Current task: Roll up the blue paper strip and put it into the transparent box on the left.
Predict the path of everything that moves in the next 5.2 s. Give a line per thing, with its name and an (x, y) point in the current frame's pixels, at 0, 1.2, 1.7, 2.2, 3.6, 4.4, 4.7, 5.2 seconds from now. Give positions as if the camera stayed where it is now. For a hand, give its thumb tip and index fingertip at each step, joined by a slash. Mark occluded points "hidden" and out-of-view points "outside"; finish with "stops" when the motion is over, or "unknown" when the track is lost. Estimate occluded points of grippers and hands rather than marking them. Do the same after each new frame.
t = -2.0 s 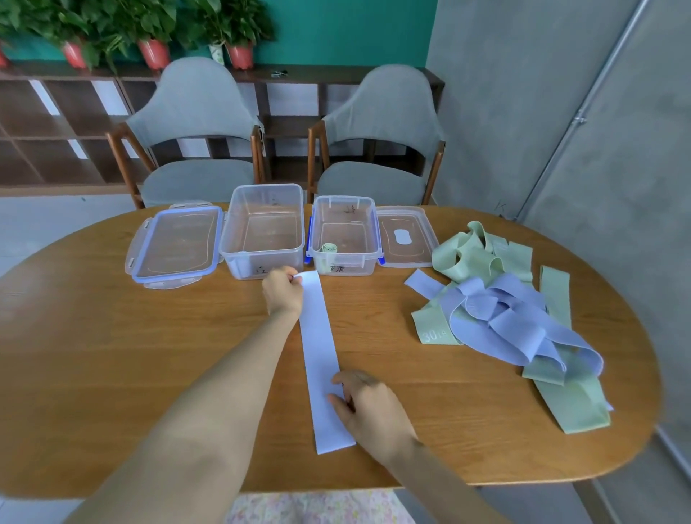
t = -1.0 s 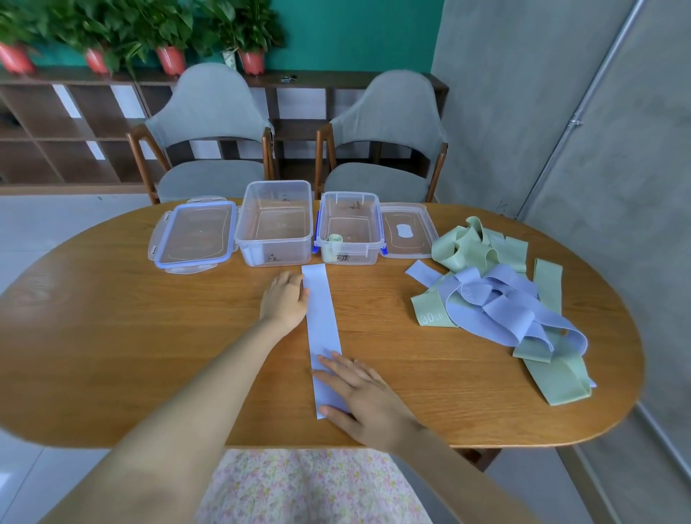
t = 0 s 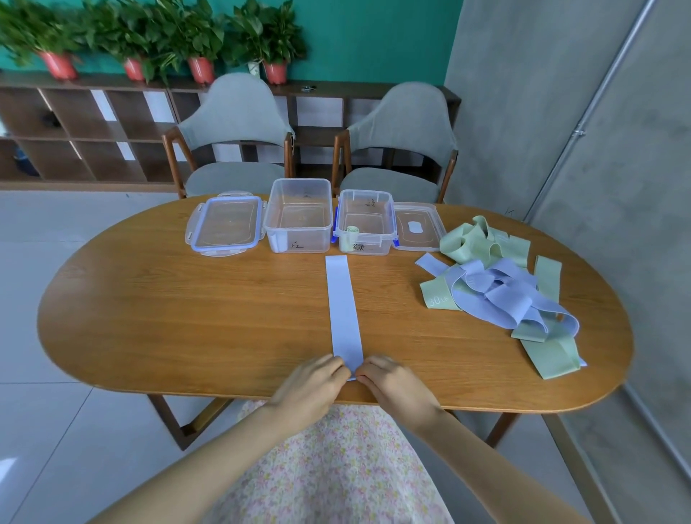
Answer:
left hand: (326, 397)/(339, 389) (327, 390)/(344, 384) (323, 402)/(343, 392) (325, 386)/(343, 380) (330, 363)/(343, 362) (335, 354)/(341, 359) (340, 357)/(340, 357) (335, 360)/(340, 357)
right hand: (360, 374)/(358, 380) (362, 371)/(355, 376) (369, 387)/(357, 385) (368, 366)/(356, 369) (366, 365)/(362, 368) (359, 359)/(353, 353) (359, 356)/(359, 355) (363, 353)/(360, 355)

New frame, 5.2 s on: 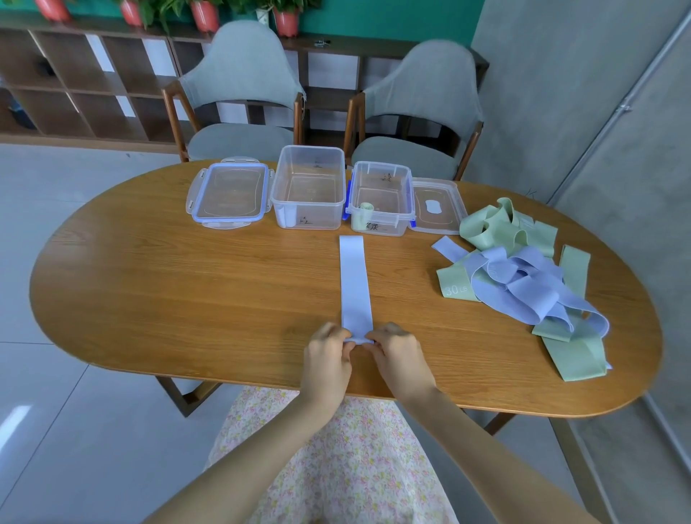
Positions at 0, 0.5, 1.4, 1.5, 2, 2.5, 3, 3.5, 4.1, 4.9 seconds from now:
blue paper strip: (356, 290) (352, 301) (348, 304) (348, 304) (349, 305) (351, 305) stops
left hand: (343, 349)/(349, 346) (342, 353)/(347, 359) (351, 350)/(347, 349) (349, 348)/(348, 351) (341, 350)/(347, 348) (340, 348)/(347, 349) (343, 353)/(346, 356) (338, 343)/(344, 355) (336, 343)/(341, 353) (332, 342)/(334, 365)
right hand: (373, 343)/(370, 344) (372, 350)/(372, 359) (370, 355)/(385, 371) (369, 353)/(384, 368) (368, 354)/(383, 370) (368, 352)/(373, 371) (367, 360)/(366, 371) (369, 352)/(372, 371) stops

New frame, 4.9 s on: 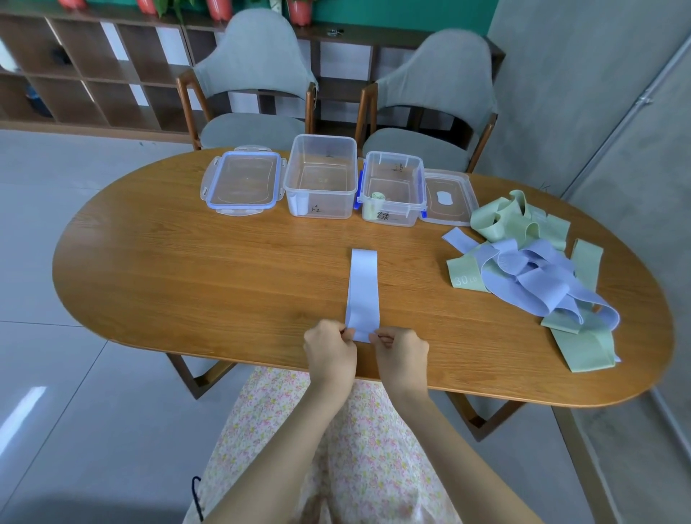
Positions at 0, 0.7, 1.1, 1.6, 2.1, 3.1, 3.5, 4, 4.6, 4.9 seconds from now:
left hand: (342, 327)/(344, 349) (342, 330)/(347, 347) (345, 333)/(349, 353) (347, 329)/(346, 352) (344, 325)/(343, 345) (348, 324)/(349, 327) (342, 327)/(348, 329) (346, 329)/(351, 335) (346, 322)/(348, 338) (340, 322)/(343, 330)
right hand: (375, 336)/(377, 354) (375, 337)/(375, 351) (379, 338)/(377, 343) (379, 339)/(383, 360) (374, 337)/(377, 347) (374, 326)/(376, 340) (372, 327)/(374, 340) (374, 327)/(371, 330) (375, 324)/(371, 335) (370, 326)/(369, 338)

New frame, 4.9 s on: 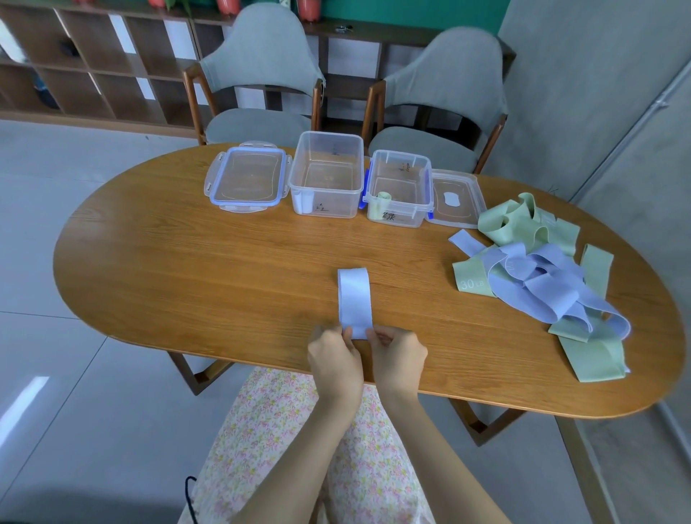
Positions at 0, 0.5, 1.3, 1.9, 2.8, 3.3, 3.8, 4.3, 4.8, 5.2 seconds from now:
left hand: (342, 324)/(345, 332) (342, 320)/(343, 343) (340, 313)/(344, 325) (341, 310)/(342, 328) (338, 311)/(341, 327) (339, 307)/(339, 329) (337, 309)/(339, 331) (339, 305)/(333, 327) (338, 300)/(334, 324) (334, 308)/(339, 310)
right hand: (373, 329)/(372, 341) (371, 327)/(377, 349) (367, 316)/(369, 336) (369, 315)/(365, 333) (367, 314)/(366, 335) (369, 314)/(372, 334) (367, 311)/(366, 335) (366, 313)/(366, 339) (360, 308)/(356, 328) (364, 307)/(360, 328)

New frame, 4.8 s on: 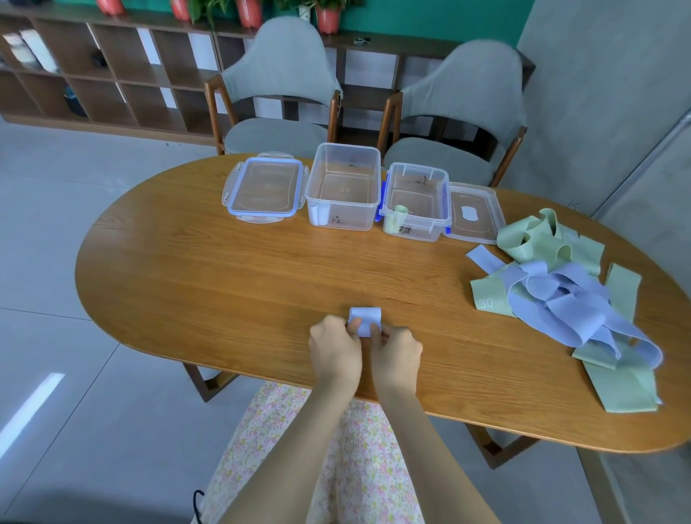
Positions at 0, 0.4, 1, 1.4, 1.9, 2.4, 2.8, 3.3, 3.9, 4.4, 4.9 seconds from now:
blue paper strip: (365, 321) (365, 319) (367, 318) (370, 322) (371, 322) (366, 318) (373, 317) (371, 305) (365, 294) (362, 278) (348, 222)
left hand: (353, 316)/(348, 341) (348, 324)/(353, 326) (358, 312)/(358, 317) (361, 317)/(363, 326) (361, 312)/(358, 336) (369, 321)/(365, 314) (375, 309)/(369, 317) (371, 300)/(377, 302) (372, 285)/(375, 298) (363, 268)/(368, 283) (341, 214)/(354, 223)
right hand: (376, 325)/(371, 345) (380, 324)/(375, 346) (383, 319)/(373, 329) (388, 322)/(380, 336) (388, 311)/(384, 312) (382, 311)/(376, 312) (383, 298)/(377, 307) (374, 292)/(369, 305) (377, 280)/(374, 304) (367, 269)/(361, 288) (359, 217)/(352, 232)

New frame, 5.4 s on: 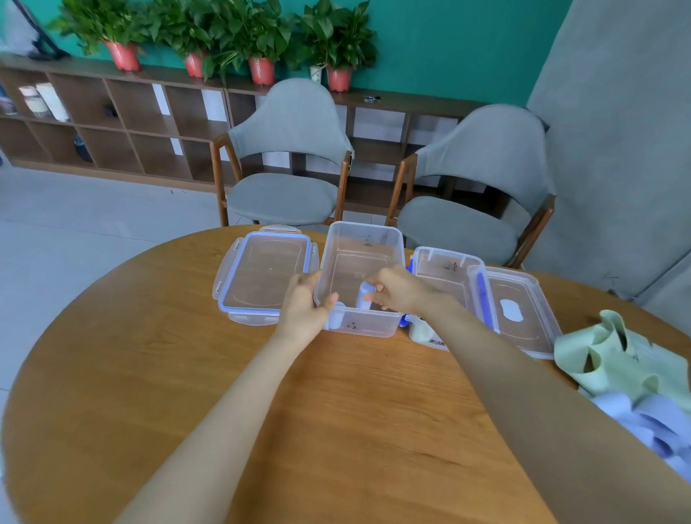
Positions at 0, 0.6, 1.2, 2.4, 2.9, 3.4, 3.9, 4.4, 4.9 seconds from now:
blue paper strip: (365, 296) (351, 314) stops
blue paper strip: (615, 408) (615, 408) (615, 408) (615, 408) (615, 408) (615, 408) (604, 416) (616, 416) (667, 394)
left hand: (335, 291)/(318, 267) (338, 292)/(320, 270) (338, 294)/(319, 272) (338, 293)/(320, 270) (331, 290)/(320, 271) (466, 330)/(473, 313) (584, 427)/(578, 413) (608, 398)/(593, 375) outside
right hand: (370, 294)/(382, 301) (360, 310)/(345, 309) (360, 320)/(345, 314) (349, 311)/(350, 315) (362, 282)/(360, 278) (565, 331)/(548, 318) (618, 438)/(616, 438) (640, 408)/(633, 421) (644, 408)/(631, 400)

